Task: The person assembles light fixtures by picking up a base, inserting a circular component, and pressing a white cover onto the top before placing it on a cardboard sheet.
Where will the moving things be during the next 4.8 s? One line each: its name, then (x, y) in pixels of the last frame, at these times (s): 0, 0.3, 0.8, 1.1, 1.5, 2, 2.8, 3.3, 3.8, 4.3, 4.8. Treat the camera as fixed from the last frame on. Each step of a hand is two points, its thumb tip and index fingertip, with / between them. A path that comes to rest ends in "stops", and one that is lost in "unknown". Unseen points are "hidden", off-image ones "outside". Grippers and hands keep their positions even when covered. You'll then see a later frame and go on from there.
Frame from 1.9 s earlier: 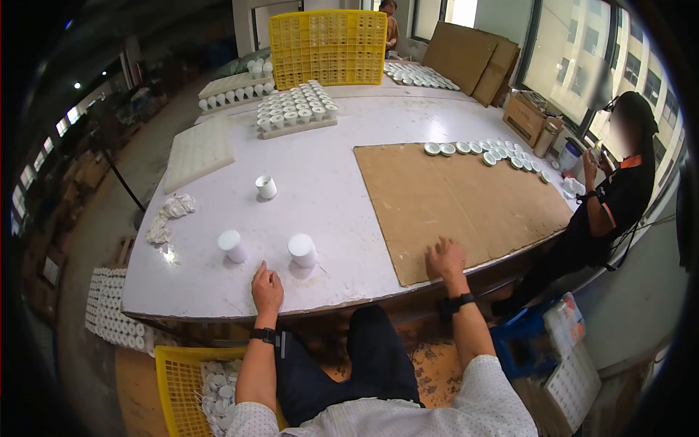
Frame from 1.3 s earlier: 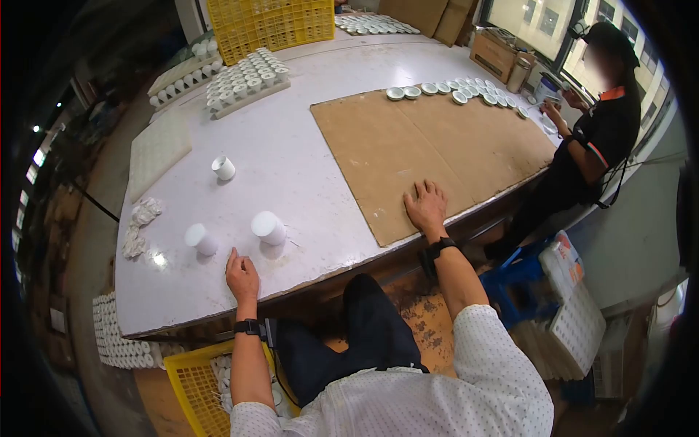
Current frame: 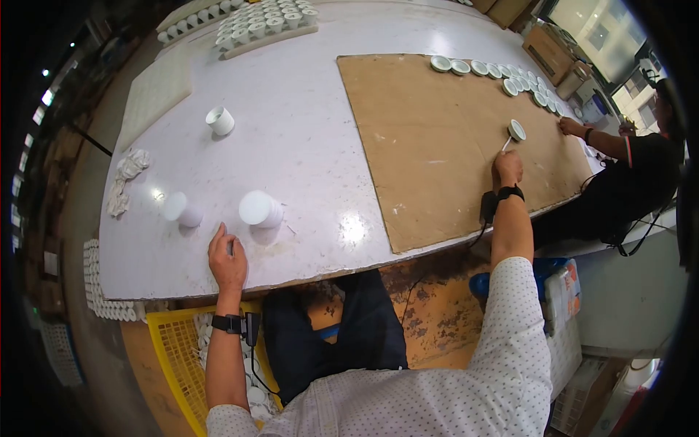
white round light base with wire: (517, 130) (500, 136) (412, 219) (375, 248) (333, 296) (288, 320) (285, 322) (284, 323) (285, 325) (286, 330) (287, 331)
white circular cover disc: (256, 206) (256, 206) (256, 206) (256, 206) (256, 206) (256, 206) (279, 216) (309, 284) (293, 327) (284, 331) (284, 332)
left hand: (235, 242)/(233, 239) (234, 241)/(233, 239) (259, 264)/(260, 259) (356, 304)/(342, 281) (346, 313)/(320, 285) (302, 332)/(275, 311) unknown
right hand: (499, 152)/(505, 156) (488, 163)/(492, 171) (406, 284)/(405, 285) (371, 314)/(368, 314) (343, 352)/(343, 352) (298, 246)/(309, 243) (295, 213)/(297, 216) (317, 282)/(315, 277) (318, 330)/(298, 328) (308, 337)/(289, 335) (305, 341)/(289, 338)

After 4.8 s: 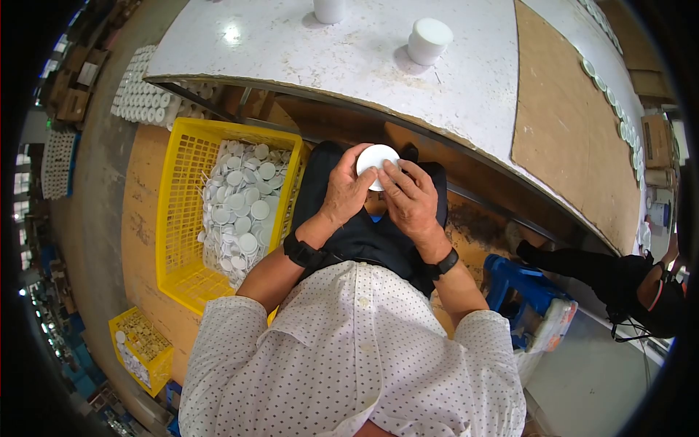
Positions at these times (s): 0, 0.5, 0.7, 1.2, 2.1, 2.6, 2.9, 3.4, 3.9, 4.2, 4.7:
white round light base with wire: (378, 167) (371, 171) (360, 170) (349, 180) hidden hidden hidden hidden hidden hidden hidden
white circular cover disc: (378, 165) (371, 170) (358, 169) (346, 179) hidden hidden hidden hidden hidden hidden hidden
white round light base with wire: hidden hidden hidden hidden (613, 152) (613, 152) (613, 152) (614, 154) (580, 154) (546, 165) (468, 166)
left hand: (375, 169)/(373, 147) (368, 174)/(365, 152) (366, 171)/(353, 151) (343, 177)/(341, 165) (239, 217)/(244, 223) (328, 182)/(329, 180) (310, 192)/(311, 190) (308, 201)/(307, 197) (376, 187)/(377, 182) (451, 195)/(454, 174) (469, 192)/(459, 144)
right hand: (389, 189)/(383, 173) (381, 194)/(376, 178) (374, 192)/(368, 176) (359, 174)/(362, 175) (396, 182)/(397, 177) (556, 150)/(553, 149) (601, 180)/(601, 182) (601, 180)/(600, 184) (566, 201)/(564, 195) (517, 219)/(513, 211) (448, 232)/(442, 223)

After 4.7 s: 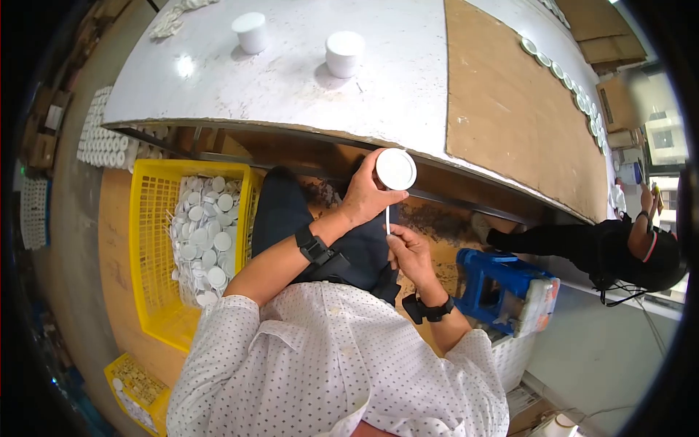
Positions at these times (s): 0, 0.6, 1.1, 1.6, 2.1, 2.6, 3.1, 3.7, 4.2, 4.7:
white round light base with wire: (395, 169) (316, 183) (302, 189) (300, 190) (307, 171) (317, 181) (315, 183) (262, 179) hidden hidden
white circular cover disc: (345, 44) (345, 44) (347, 46) (367, 68) (359, 148) (320, 178) (318, 180) (264, 178) hidden hidden
left hand: (404, 194)/(388, 149) (333, 206)/(312, 164) (322, 210)/(300, 171) (322, 209)/(301, 173) (325, 193)/(308, 152) (324, 185)/(319, 158) (317, 184)/(317, 161) (266, 184)/(258, 167) (203, 271)/(198, 267) (204, 280)/(203, 280)
right hand: (392, 237)/(385, 229) (368, 56)/(380, 64) (368, 45)/(372, 59) (382, 58)/(383, 63) (372, 152)/(372, 146) (346, 200)/(329, 183) (337, 202)/(324, 186) (344, 190)/(337, 174) (413, 149)/(411, 135) (497, 133)/(500, 125)

